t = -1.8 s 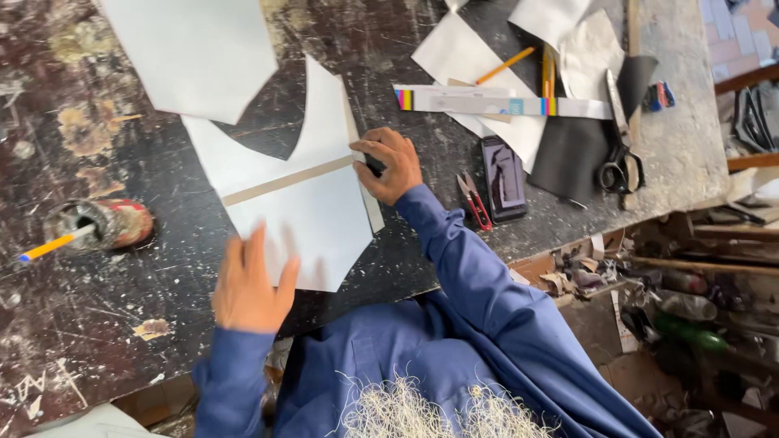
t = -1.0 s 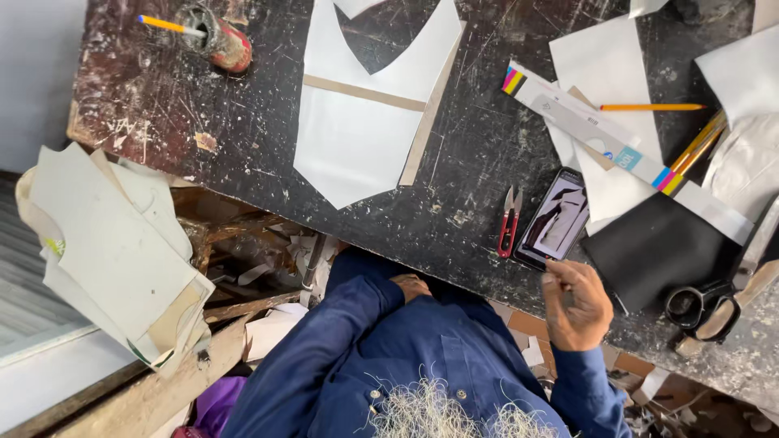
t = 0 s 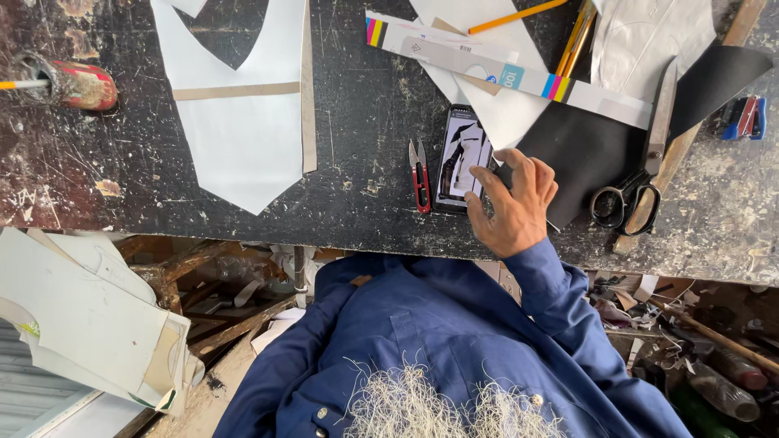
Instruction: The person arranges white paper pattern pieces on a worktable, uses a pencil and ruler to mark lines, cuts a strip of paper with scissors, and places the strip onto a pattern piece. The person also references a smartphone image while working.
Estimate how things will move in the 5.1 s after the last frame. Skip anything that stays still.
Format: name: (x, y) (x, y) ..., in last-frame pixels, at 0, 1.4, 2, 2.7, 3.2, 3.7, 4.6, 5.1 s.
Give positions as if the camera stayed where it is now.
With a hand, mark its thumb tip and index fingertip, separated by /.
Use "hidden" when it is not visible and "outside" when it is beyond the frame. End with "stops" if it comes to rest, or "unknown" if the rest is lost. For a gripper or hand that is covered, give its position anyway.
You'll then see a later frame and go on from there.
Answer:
orange pencil: (517, 16) (517, 16) (517, 16) (517, 16) (545, 11) (526, 185) (500, 185) (500, 187)
left hand: (387, 285)/(389, 264) (381, 267)/(374, 258) (386, 263)/(377, 259) (377, 283)/(366, 283) (388, 167)/(374, 171) (389, 172)/(375, 181) (390, 175)/(375, 188) (391, 176)/(376, 187)
right hand: (471, 197)/(473, 172) (459, 189)/(466, 161) (459, 193)/(467, 162) (492, 153)/(495, 124) (566, 20)/(564, 13) (507, 173)/(506, 166) (484, 179)/(491, 175) (485, 179)/(491, 176)

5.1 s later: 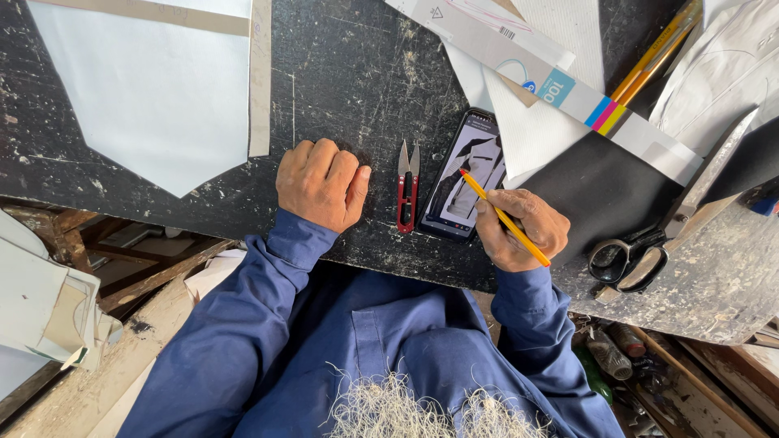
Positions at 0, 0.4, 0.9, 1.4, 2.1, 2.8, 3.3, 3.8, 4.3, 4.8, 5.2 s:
orange pencil: (505, 218) (506, 218) (506, 217) (505, 219) (504, 220) (560, 162) (602, 47) stops
brown cardboard strip: (140, 10) (140, 10) (140, 10) (140, 10) (140, 10) (140, 10) (140, 10) outside outside (451, 136) (439, 100)
white pattern piece with V-shaped cutout: (151, 55) (151, 55) (151, 55) (151, 55) (151, 55) (151, 55) (151, 55) (151, 55) (164, 23) outside (209, 66)
left hand: (367, 166)/(346, 177) (368, 165)/(346, 175) (370, 163)/(346, 174) (369, 163)/(347, 176) (369, 163)/(347, 175) (365, 156)/(346, 158) outside (34, 21)/(24, 5) (246, 163)/(231, 109) (198, 62)/(202, 30) (79, 3)/outside
right hand: (485, 195)/(494, 194) (486, 195)/(495, 194) (487, 195)/(495, 193) (487, 196)/(494, 196) (485, 198)/(494, 197) (541, 139)/(534, 145) (338, 91)/(342, 70) (263, 58)/(257, 33) (305, 42)/(307, 33) (402, 197)/(408, 193) (386, 183)/(394, 175)

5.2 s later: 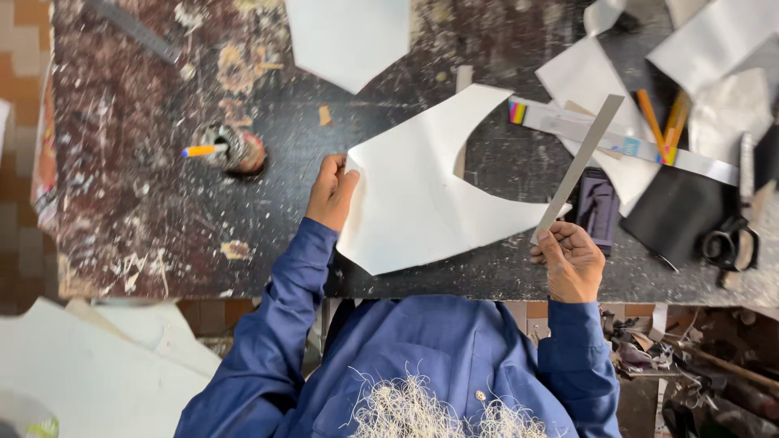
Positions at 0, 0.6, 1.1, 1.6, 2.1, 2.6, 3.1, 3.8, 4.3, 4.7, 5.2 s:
brown cardboard strip: (578, 168) (412, 193) (412, 192) (412, 193) (413, 195) (413, 194) (412, 193) (414, 192) (409, 194) stops
white pattern piece with V-shaped cutout: (420, 189) (393, 197) stops
left hand: (358, 170)/(352, 157) (408, 212)/(391, 174) (424, 222)/(398, 170) (424, 225)/(397, 169) (424, 223)/(397, 170) (414, 216)/(387, 166) (265, 236)/(262, 235) (423, 224)/(407, 176) (423, 225)/(400, 177) stops
right hand: (544, 232)/(544, 228) (443, 238)/(446, 238) (442, 243)/(444, 241) (442, 244)/(446, 243) (445, 252)/(444, 240) (444, 253)/(443, 241) (444, 251)/(443, 238) (445, 251)/(445, 238) (440, 253)/(440, 242) stops

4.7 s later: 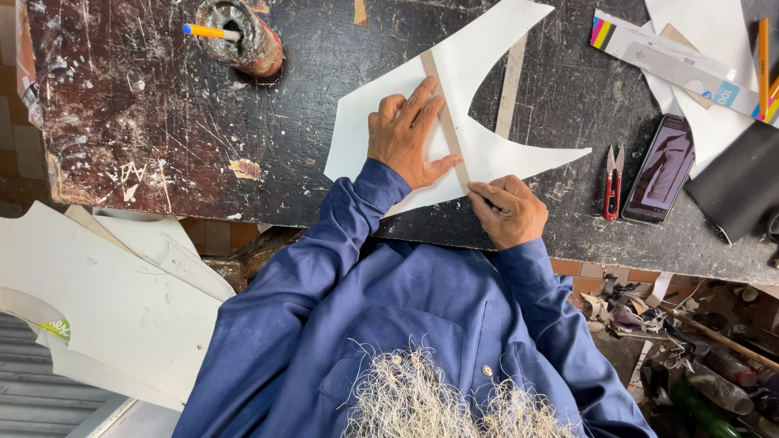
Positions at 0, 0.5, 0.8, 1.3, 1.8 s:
left hand: (456, 163)/(438, 99) (453, 162)/(433, 101) (452, 163)/(433, 102) (449, 172)/(435, 106) (451, 178)/(430, 98)
right hand: (471, 196)/(473, 185) (470, 196)/(470, 185) (470, 197)/(470, 186) (470, 198)/(471, 187) (718, 94)/(721, 81)

